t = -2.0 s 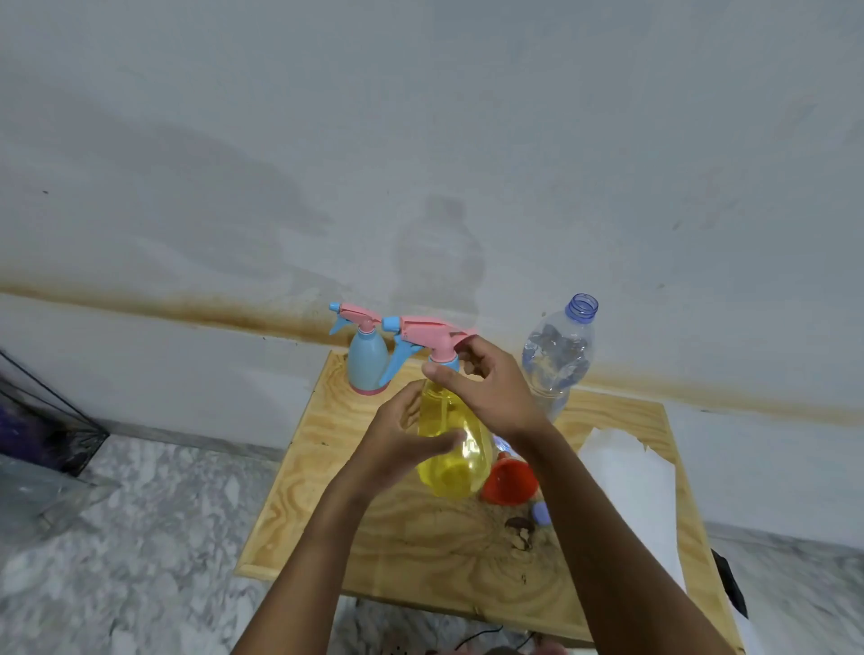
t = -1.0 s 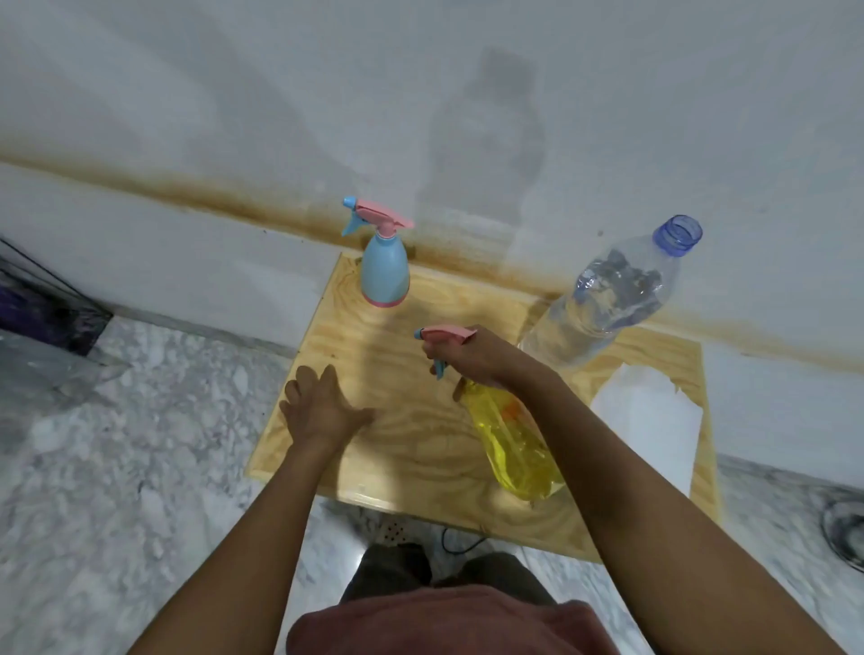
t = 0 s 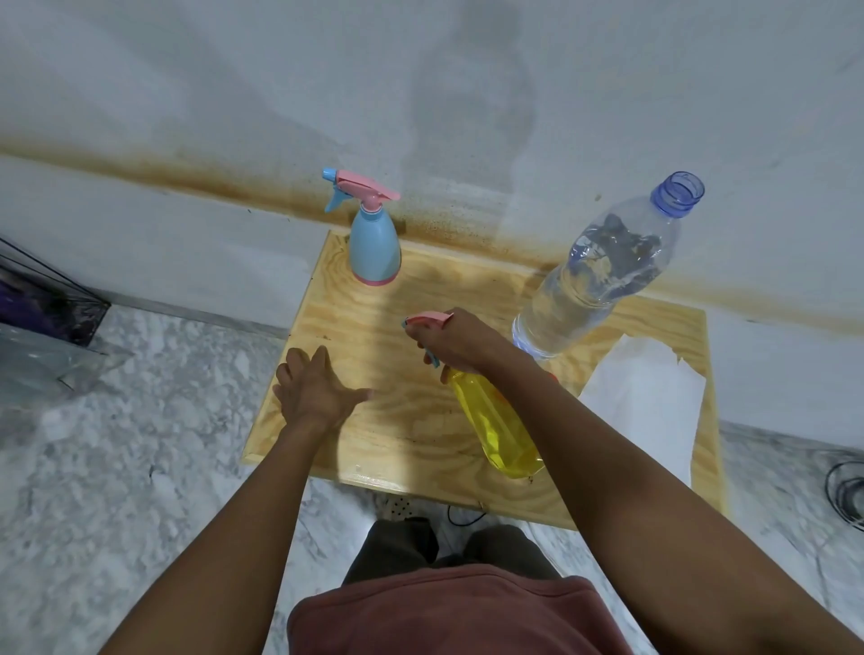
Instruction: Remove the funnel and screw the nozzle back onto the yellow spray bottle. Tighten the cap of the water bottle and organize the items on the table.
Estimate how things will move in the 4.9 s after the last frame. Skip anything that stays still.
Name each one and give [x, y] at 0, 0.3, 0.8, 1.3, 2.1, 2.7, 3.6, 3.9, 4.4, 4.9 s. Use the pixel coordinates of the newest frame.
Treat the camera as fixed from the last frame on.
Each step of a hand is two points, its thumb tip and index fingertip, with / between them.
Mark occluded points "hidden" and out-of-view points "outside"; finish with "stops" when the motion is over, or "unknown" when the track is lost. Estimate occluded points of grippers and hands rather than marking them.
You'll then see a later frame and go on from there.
yellow spray bottle: [489, 409] [493, 393] [462, 315] [448, 241] [442, 243] [447, 247] [468, 252] stops
clear plastic water bottle: [598, 274] [598, 274] [598, 274] [598, 274] [598, 274] [598, 274] [604, 281] [604, 280] [611, 289] [612, 296]
blue bottle cap: hidden hidden hidden hidden hidden hidden [563, 418] [557, 418] [608, 383] [746, 186]
left hand: [379, 390]/[327, 359] [401, 387]/[354, 346] [486, 351]/[452, 298] [470, 273]/[439, 237] [462, 268]/[438, 235] [461, 277]/[443, 249] [671, 271]/[612, 207] [662, 270]/[611, 206] [676, 273]/[617, 208] [674, 240]/[637, 192]
right hand: [405, 325]/[409, 337] [422, 306]/[432, 313] [449, 274]/[468, 249] [454, 214]/[460, 209] [450, 219]/[468, 215] [474, 258]/[477, 240] [560, 411]/[565, 395] [545, 416]/[553, 406] [596, 394]/[600, 371] [720, 201]/[720, 154]

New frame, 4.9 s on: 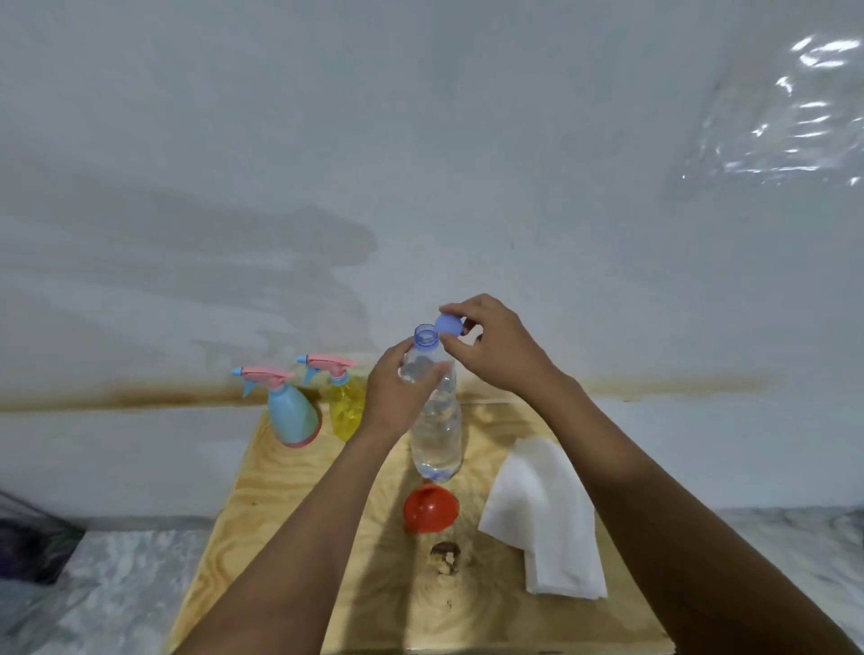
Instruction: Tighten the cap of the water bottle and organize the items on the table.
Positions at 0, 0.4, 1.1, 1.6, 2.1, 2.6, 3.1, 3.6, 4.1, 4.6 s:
blue bottle cap: [448, 325] [430, 330] [430, 329] [427, 331] stops
left hand: [446, 362]/[423, 337] [446, 361]/[424, 337] [447, 360]/[431, 340] [445, 361]/[429, 339] [443, 362]/[421, 335] [445, 359]/[424, 331] [441, 366]/[426, 338] [438, 369]/[407, 335] [424, 510]/[409, 497] [412, 496]/[419, 490]
right hand: [443, 336]/[439, 310] [425, 334]/[418, 316] [412, 337]/[430, 323] [411, 335]/[417, 320] [418, 338]/[414, 318] [422, 336]/[417, 310] [415, 344]/[419, 321] [446, 342]/[447, 327] [424, 427]/[439, 384] [424, 416]/[434, 377]

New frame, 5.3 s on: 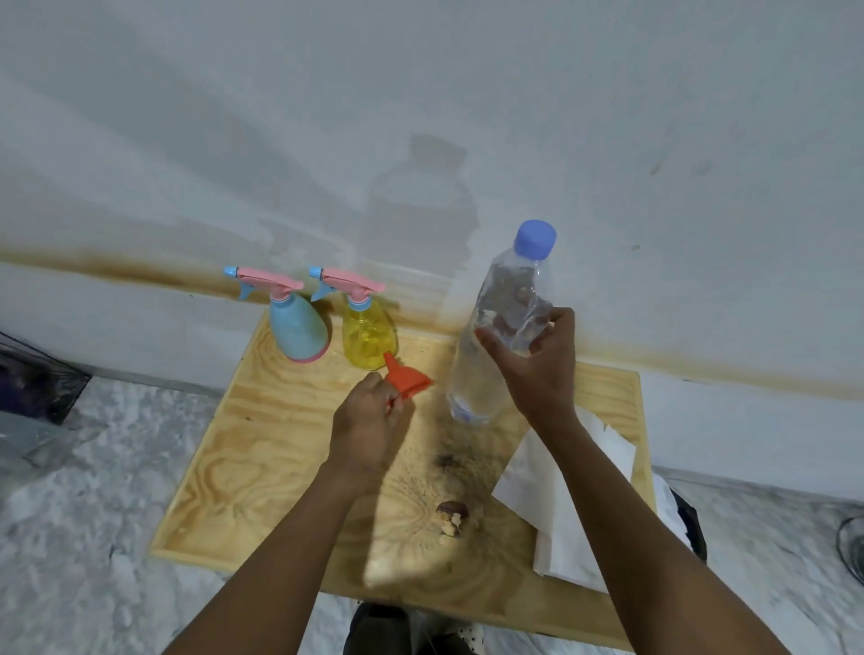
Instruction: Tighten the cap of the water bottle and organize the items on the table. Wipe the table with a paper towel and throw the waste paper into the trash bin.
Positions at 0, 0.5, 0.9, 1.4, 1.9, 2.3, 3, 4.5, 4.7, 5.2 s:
clear plastic water bottle: [501, 331] [501, 303] stops
blue bottle cap: [535, 239] [524, 220] stops
red funnel: [405, 378] [424, 355] stops
white paper towel sheet: [541, 481] [541, 481] [541, 481] [541, 481] [541, 481] [575, 467] [596, 464] [590, 484] [548, 494] [402, 521]
left hand: [397, 404]/[394, 408] [415, 387]/[414, 383] [433, 378]/[413, 355] [447, 417]/[424, 387] [488, 517]/[465, 472] [487, 519]/[462, 471] [487, 519]/[463, 472] [532, 454]/[553, 466] [519, 467]/[511, 441] [399, 476]/[396, 458]
right hand: [479, 333]/[527, 321] [480, 304]/[526, 295] [478, 306]/[525, 294] [528, 377]/[545, 357] [509, 505]/[529, 489] [509, 504]/[513, 507] [566, 461]/[568, 457] [634, 445]/[615, 439] [605, 452]/[589, 449] [412, 516]/[424, 429]

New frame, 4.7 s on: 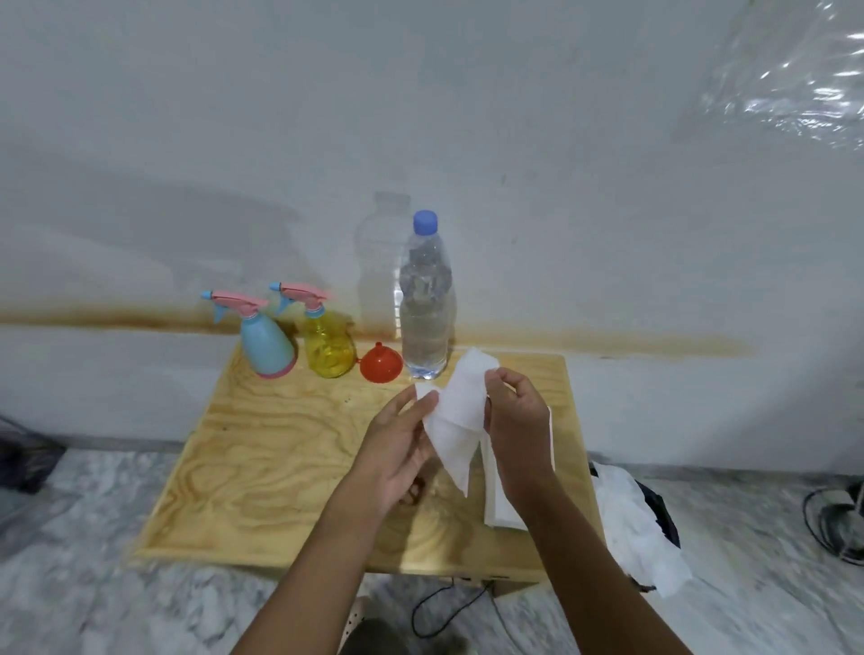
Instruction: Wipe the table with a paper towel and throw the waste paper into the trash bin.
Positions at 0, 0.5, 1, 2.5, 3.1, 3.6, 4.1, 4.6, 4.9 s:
white paper towel sheet: [458, 412] [337, 443] [258, 427] [232, 415] [253, 406] [232, 425] [255, 400] [211, 426] [256, 409]
left hand: [437, 398]/[433, 387] [344, 419]/[339, 401] [222, 431]/[217, 419] [231, 481]/[192, 443] [230, 481]/[194, 442] [232, 484]/[195, 444] [245, 477]/[207, 441] stops
right hand: [493, 372]/[483, 373] [355, 444]/[361, 380] [286, 420]/[279, 414] [246, 440]/[253, 422] [286, 439]/[269, 427] [259, 461]/[253, 450] [283, 423]/[272, 415] [245, 450]/[229, 439] [288, 435]/[272, 419]

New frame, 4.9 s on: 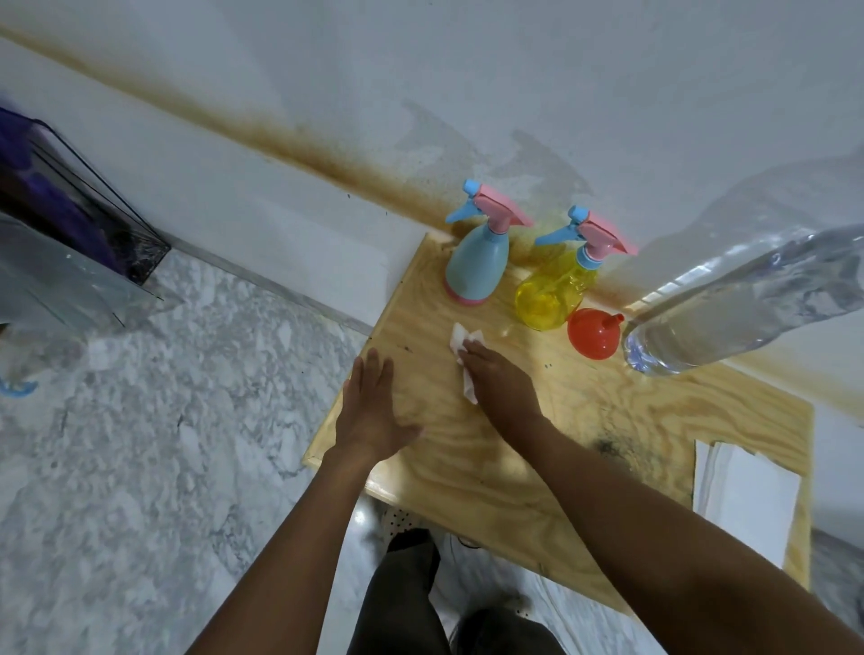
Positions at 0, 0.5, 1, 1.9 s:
white paper towel sheet: [466, 352] [544, 433] [820, 541] outside
left hand: [425, 420]/[381, 353] [458, 415]/[432, 373] [723, 508]/[697, 460] [773, 559]/[749, 500]
right hand: [472, 380]/[457, 355] [561, 416]/[549, 407] [831, 546]/[830, 512] outside

